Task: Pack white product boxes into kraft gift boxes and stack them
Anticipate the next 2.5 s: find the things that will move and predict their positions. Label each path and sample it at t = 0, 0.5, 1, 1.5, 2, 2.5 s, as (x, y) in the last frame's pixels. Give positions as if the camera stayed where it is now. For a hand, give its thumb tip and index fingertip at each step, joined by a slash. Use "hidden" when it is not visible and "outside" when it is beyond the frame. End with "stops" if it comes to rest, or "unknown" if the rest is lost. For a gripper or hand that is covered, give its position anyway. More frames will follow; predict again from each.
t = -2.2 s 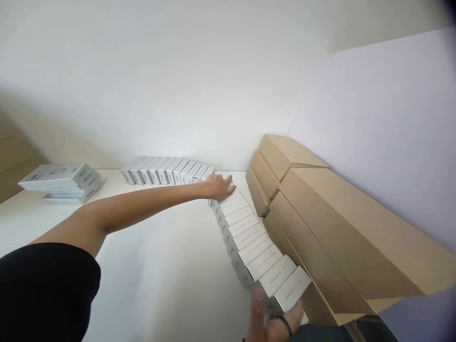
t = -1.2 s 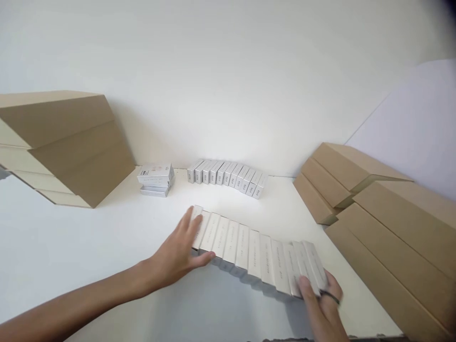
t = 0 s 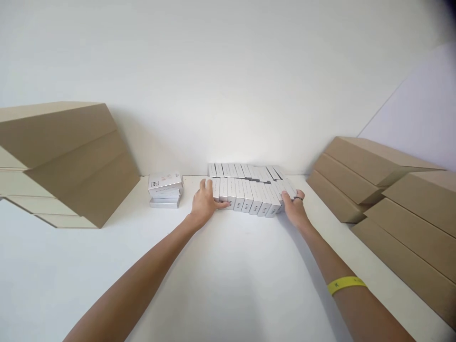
left hand: (228, 203)/(214, 188) (235, 203)/(221, 186) (226, 202)/(212, 188) (226, 207)/(216, 184) (238, 196)/(224, 182) (236, 195)/(226, 187)
right hand: (284, 190)/(288, 188) (290, 187)/(294, 185) (281, 188)/(287, 185) (282, 189)/(294, 182) (252, 192)/(256, 180) (244, 196)/(247, 184)

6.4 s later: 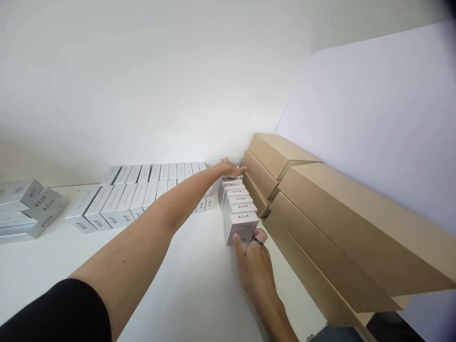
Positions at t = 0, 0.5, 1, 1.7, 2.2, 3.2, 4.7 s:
short row of white product boxes: (237, 207) (239, 213) (246, 232) (240, 274) (101, 314) (120, 305) (142, 149)
right hand: (239, 232)/(253, 228) (246, 237)/(253, 235) (261, 246)/(269, 253) (263, 282)/(278, 270) (168, 323)/(184, 264) (181, 291)/(205, 256) unknown

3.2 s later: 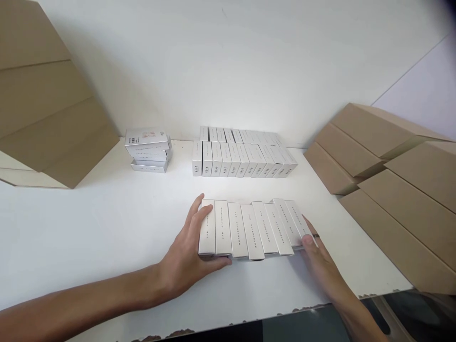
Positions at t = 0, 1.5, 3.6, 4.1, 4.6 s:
short row of white product boxes: (253, 229) (277, 107) (238, 123) stops
small stack of white product boxes: (149, 150) (149, 150) (153, 152) (136, 195) (146, 194)
left hand: (224, 256)/(212, 208) (253, 123)/(243, 97) (141, 138)/(145, 147) (115, 223)/(111, 176) (127, 235)/(131, 176)

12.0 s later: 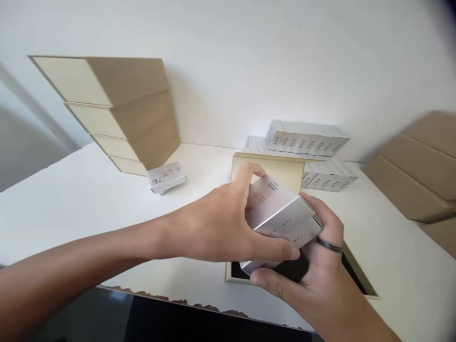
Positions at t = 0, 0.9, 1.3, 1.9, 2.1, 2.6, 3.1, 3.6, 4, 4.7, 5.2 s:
white product box: (278, 207) (270, 243) (257, 255) (250, 262) (250, 262) (245, 264) (257, 271) (269, 256) (268, 242) (262, 251) hidden
white product box: (289, 239) (345, 253) (347, 248) (257, 231) (254, 229) (339, 233) (333, 235) (337, 238) (350, 238) (350, 239) (338, 236)
left hand: (307, 261)/(269, 185) (291, 290)/(288, 227) (276, 269)/(277, 243) (243, 295)/(237, 213) (239, 301)/(238, 214) (278, 317)/(271, 244) (298, 296)/(272, 263) (281, 270)/(270, 258) (260, 254)/(265, 222) (257, 245)/(244, 242) (289, 312)/(273, 263)
right hand: (254, 270)/(301, 197) (321, 264)/(378, 227) (322, 262)/(375, 227) (259, 237)/(255, 224) (256, 234)/(253, 223) (341, 228)/(334, 219) (334, 235)/(329, 226) (338, 236)/(335, 226) (345, 235)/(340, 224) (344, 235)/(344, 224) (331, 237)/(331, 223)

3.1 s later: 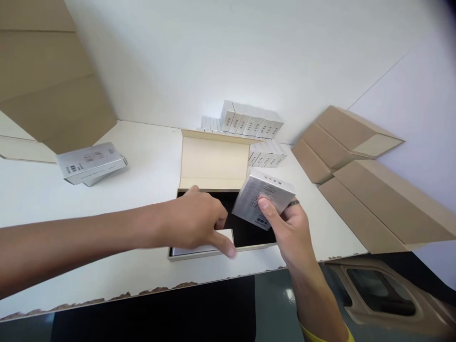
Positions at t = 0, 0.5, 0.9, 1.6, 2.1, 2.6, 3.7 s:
white product box: (203, 241) (212, 227) (212, 214) (209, 224) hidden hidden hidden
white product box: (262, 199) (265, 200) (274, 199) (274, 199) (267, 199) (193, 231) (178, 241)
left hand: (233, 251)/(217, 231) (221, 235)/(213, 228) (203, 226)/(210, 197) (204, 220)/(192, 219) (228, 266)/(220, 232) (161, 293)/(161, 208) (114, 166)/(100, 127)
right hand: (261, 198)/(261, 192) (264, 198)/(265, 191) (270, 197)/(269, 190) (269, 197)/(272, 189) (261, 200)/(264, 190) (184, 220)/(185, 209) (212, 233)/(190, 221)

